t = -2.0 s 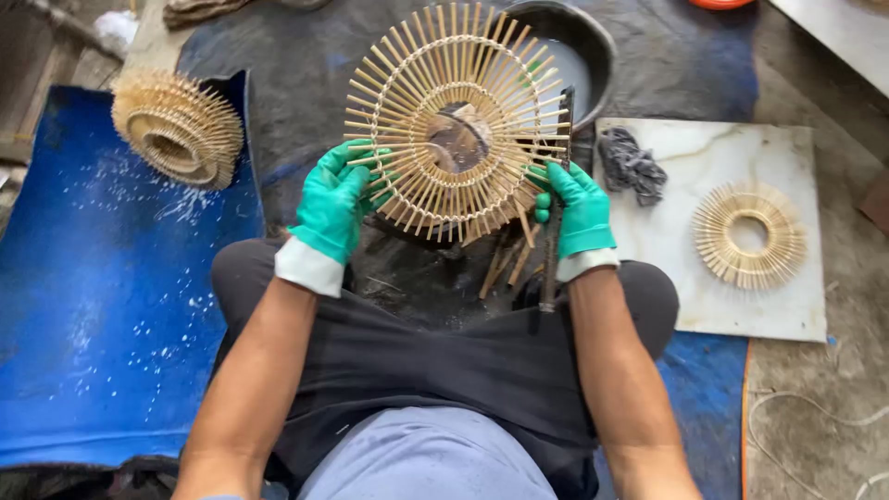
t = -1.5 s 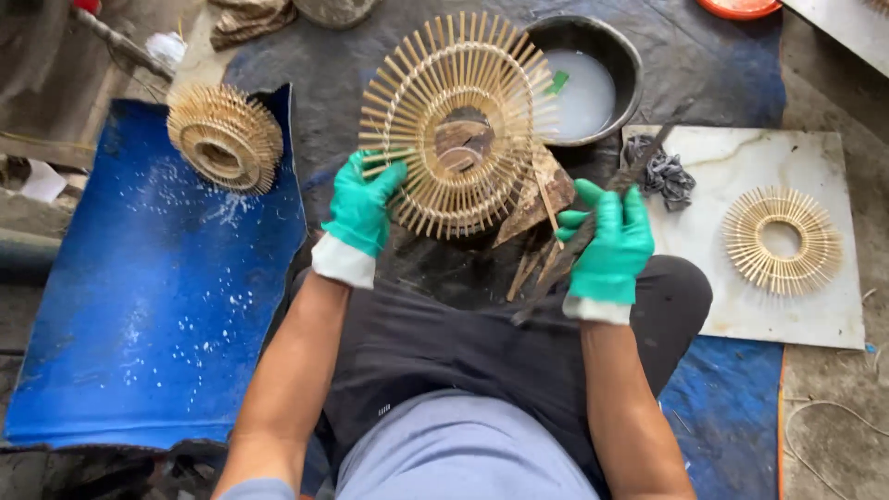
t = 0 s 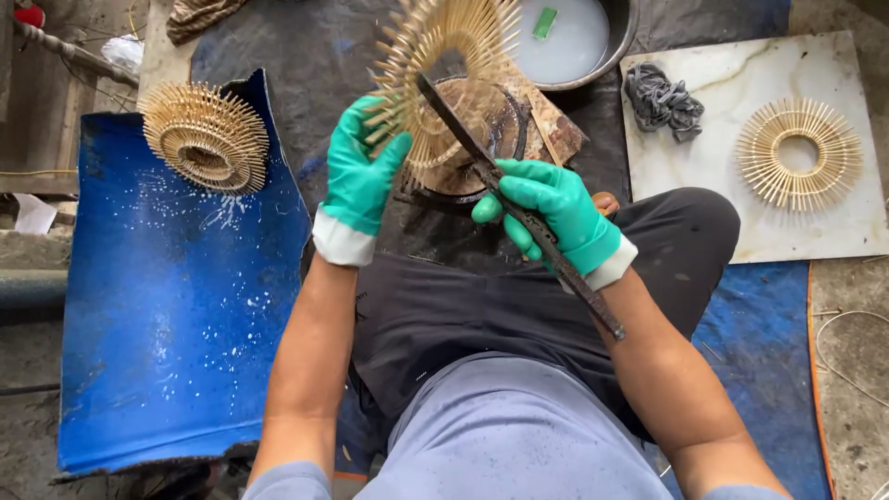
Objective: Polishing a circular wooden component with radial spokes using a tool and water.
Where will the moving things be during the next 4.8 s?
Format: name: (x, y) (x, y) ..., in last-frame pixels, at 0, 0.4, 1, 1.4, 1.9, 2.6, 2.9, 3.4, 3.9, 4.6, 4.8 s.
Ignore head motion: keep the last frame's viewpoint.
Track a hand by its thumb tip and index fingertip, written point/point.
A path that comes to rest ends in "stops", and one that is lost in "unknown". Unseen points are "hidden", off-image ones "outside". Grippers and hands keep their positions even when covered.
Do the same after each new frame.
long dark metal knife: (520, 206) (533, 209) (542, 206) (539, 214) (536, 215) (527, 203) (525, 211) (529, 216) (528, 220) (525, 202) (535, 218)
left hand: (405, 134)/(385, 99) (366, 120)/(351, 102) (393, 130)/(381, 105) (391, 128)/(379, 104) (394, 130)/(385, 106) (386, 131)/(373, 106) (378, 127)/(363, 104) (377, 127)/(362, 106) stops
right hand: (512, 183)/(490, 167) (518, 178)/(500, 164) (523, 165)/(507, 149) (515, 185)/(494, 173) (512, 187)/(491, 175) (510, 167)/(487, 150) (502, 184)/(478, 171) (506, 181)/(482, 172) (505, 184)/(484, 172) (507, 162)/(489, 146) (509, 168)/(490, 152)

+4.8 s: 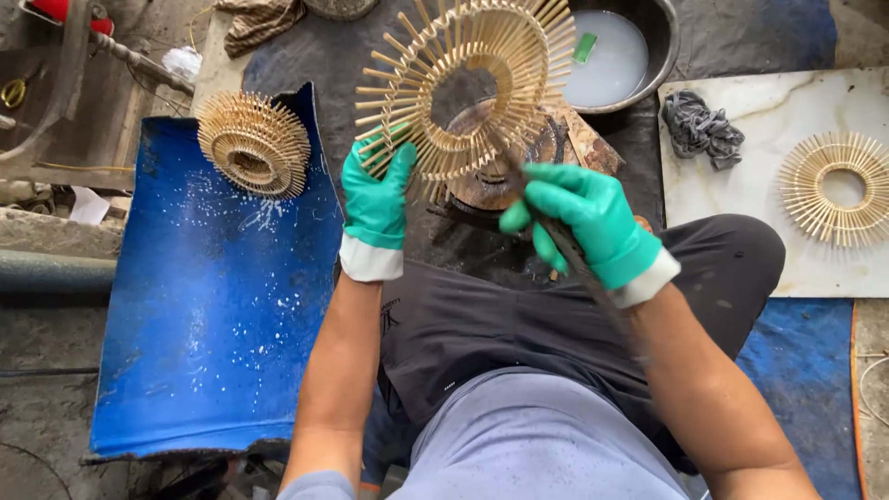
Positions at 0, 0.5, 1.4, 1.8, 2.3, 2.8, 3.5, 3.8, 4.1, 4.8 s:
spoked rattan ring: (465, 92) (466, 89) (468, 91) (479, 80) (465, 92) (467, 92) (462, 98) (483, 92) (474, 89) (474, 87)
long dark metal knife: (563, 239) (544, 224) (553, 237) (544, 231) (567, 254) (546, 231) (554, 241) (549, 230) (550, 224) (550, 242)
left hand: (411, 147)/(399, 128) (410, 145)/(398, 124) (408, 150)/(396, 130) (425, 160)/(405, 123) (406, 152)/(392, 131) stops
right hand: (540, 189)/(520, 172) (530, 193)/(512, 179) (529, 205)/(507, 196) (526, 196)/(504, 184) (537, 199)/(516, 181) (530, 203)/(510, 189) (533, 196)/(513, 182) (532, 192)/(510, 180) (533, 186)/(506, 176) (528, 211)/(507, 192)

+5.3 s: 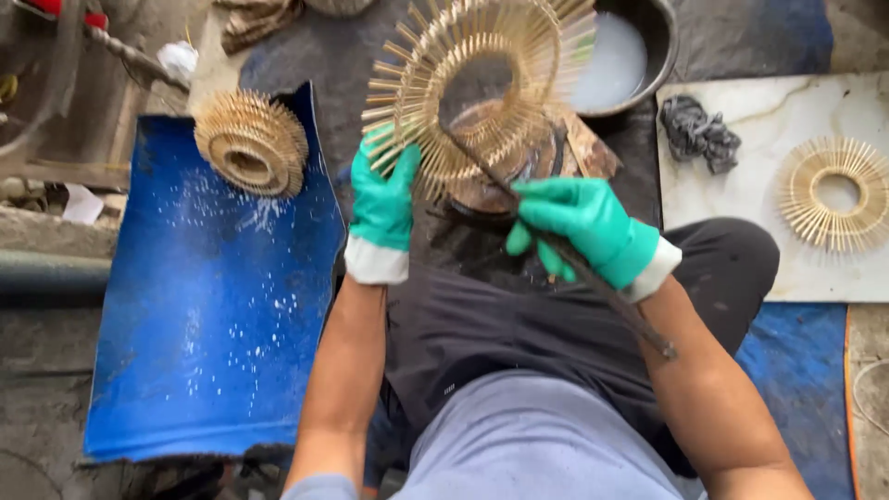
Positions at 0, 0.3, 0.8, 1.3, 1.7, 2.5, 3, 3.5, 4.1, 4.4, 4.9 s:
spoked rattan ring: (479, 89) (482, 94) (474, 89) (464, 98) (483, 98) (463, 107) (472, 97) (466, 106) (470, 96) (475, 103) (460, 98)
long dark metal knife: (556, 239) (557, 244) (547, 237) (566, 246) (554, 230) (557, 248) (550, 236) (565, 240) (551, 239) (550, 245) (571, 266)
left hand: (411, 158)/(399, 136) (416, 159)/(403, 134) (416, 157)/(396, 129) (400, 151)/(388, 133) (418, 162)/(396, 125) (401, 160)/(386, 141) (422, 168)/(399, 137) (406, 156)/(391, 137) (402, 155)/(387, 136) (406, 153)/(387, 128) (396, 152)/(380, 131)
right hand: (532, 208)/(510, 193) (531, 209)/(511, 201) (528, 197)/(501, 192) (536, 203)/(514, 189) (536, 190)/(513, 178) (528, 208)/(508, 196) (528, 192)/(503, 183) (543, 191)/(524, 175) (523, 208)/(504, 202) (526, 211)/(503, 202) (517, 207)/(499, 199)

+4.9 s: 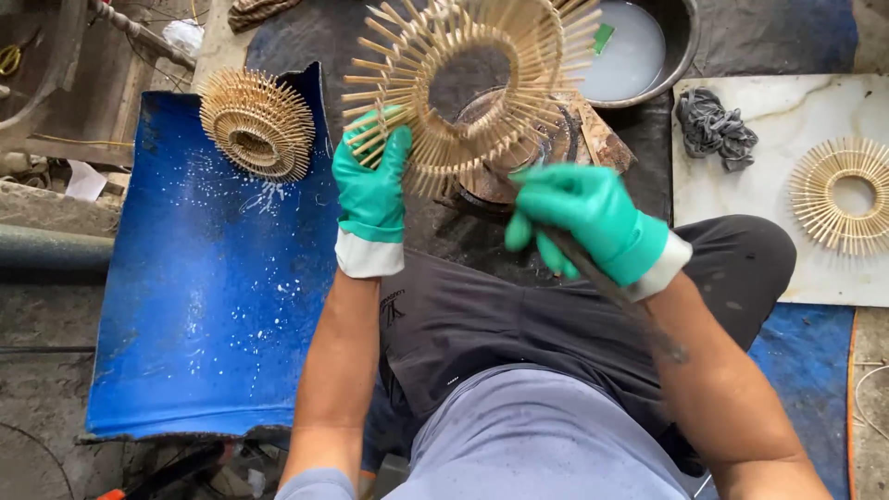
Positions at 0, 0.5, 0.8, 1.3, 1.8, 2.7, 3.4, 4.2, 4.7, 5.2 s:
spoked rattan ring: (471, 83) (474, 89) (472, 90) (475, 79) (468, 82) (459, 94) (448, 98) (463, 184) stops
long dark metal knife: (581, 261) (564, 243) (549, 231) (560, 214) (559, 213) (561, 236) (583, 222) (554, 188) (552, 172) (551, 174)
round wooden turntable: (514, 147) (514, 147) (514, 147) (514, 147) (514, 147) (514, 147) (514, 147) (514, 147) (514, 147) (425, 83)
left hand: (402, 137)/(386, 115) (404, 142)/(391, 120) (404, 140)/(390, 120) (418, 146)/(395, 112) (407, 141)/(392, 120) (396, 154)/(379, 135) (387, 157)/(375, 141) (440, 228)/(453, 206) (419, 200)/(384, 171) (417, 202)/(387, 176)
right hand: (528, 198)/(508, 189) (527, 194)/(506, 191) (526, 197)/(502, 189) (543, 163)/(512, 158) (542, 169)/(522, 172) (529, 201)/(503, 190) (562, 186)/(540, 170) (547, 168)/(542, 174) (533, 172)/(545, 164) (528, 174)/(543, 168)

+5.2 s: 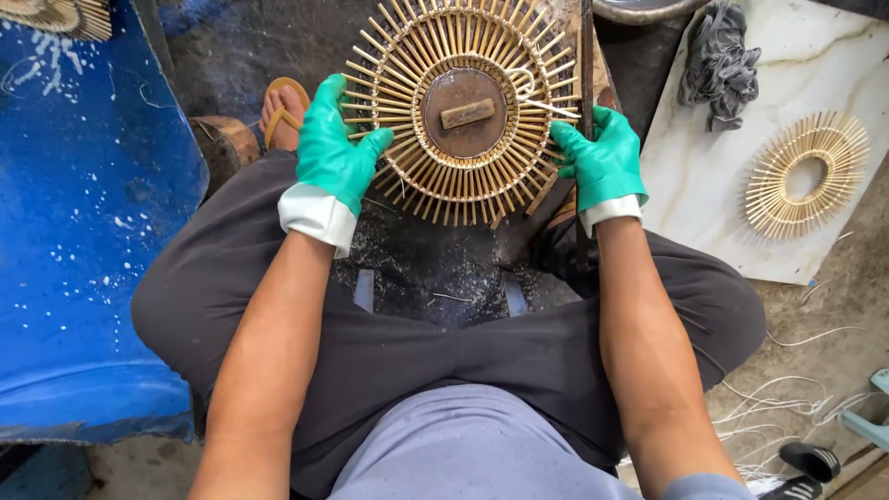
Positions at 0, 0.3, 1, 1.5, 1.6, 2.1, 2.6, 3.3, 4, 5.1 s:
spoked rattan ring: (464, 111) (466, 103) (465, 103) (464, 108) (462, 108) (466, 111) (467, 106) (465, 99) (480, 107) (481, 97)
long dark metal knife: (586, 132) (608, 137) (615, 244) (576, 246) (591, 247) (611, 273) (609, 254) (584, 277) (586, 269) (578, 283)
round wooden turntable: (465, 114) (469, 111) (579, 159) (546, 153) (547, 155) (572, 171) (562, 161) (544, 153) (593, 181) (576, 170)
left hand: (388, 137)/(341, 81) (410, 121)/(376, 64) (473, 138)/(454, 63) (472, 145)/(462, 69) (470, 143)/(465, 68) (469, 144)/(475, 70) (470, 145)/(469, 75) (467, 127)/(469, 64) (479, 141)/(502, 86) (477, 135)/(477, 56)
right hand: (557, 126)/(577, 113) (580, 124)/(594, 120) (633, 196)/(635, 161) (570, 207)/(554, 183) (592, 210)/(576, 185) (612, 227)/(587, 207) (623, 221)/(611, 195) (595, 248)/(580, 227) (603, 233)/(590, 213) (596, 241)/(578, 231)

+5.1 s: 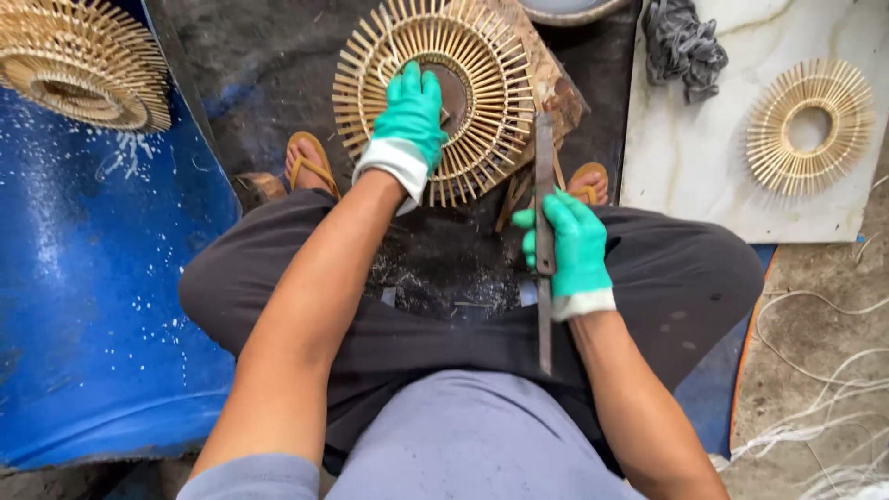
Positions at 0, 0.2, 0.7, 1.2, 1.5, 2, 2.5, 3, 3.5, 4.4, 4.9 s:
spoked rattan ring: (435, 97) (436, 104) (431, 105) (429, 108) (431, 111) (430, 113) (423, 111) (421, 110) (425, 111) (433, 108) (434, 103)
long dark metal knife: (545, 242) (545, 245) (543, 236) (538, 242) (544, 247) (538, 247) (662, 183) (606, 229) (604, 227) (594, 237) (668, 155)
round wooden turntable: (436, 97) (437, 105) (434, 106) (432, 108) (434, 112) (431, 113) (426, 108) (423, 110) (427, 111) (435, 108) (435, 103)
left hand: (438, 131)/(424, 64) (431, 113)/(432, 69) (454, 141)/(431, 83) (450, 139)/(437, 81) (449, 140)/(442, 84) (443, 133)/(446, 96) (432, 131)/(426, 85) (434, 134)/(442, 84) (429, 126)/(441, 79) (430, 123)/(440, 78) (446, 140)/(425, 68)
right hand: (551, 199)/(536, 195) (551, 199)/(537, 196) (554, 195)/(545, 183) (536, 201)/(528, 190) (539, 201)/(528, 187) (546, 207)/(538, 193) (610, 157)/(587, 148) (528, 183)/(523, 156) (524, 184)/(518, 162) (528, 194)/(524, 174) (616, 153)/(564, 169)

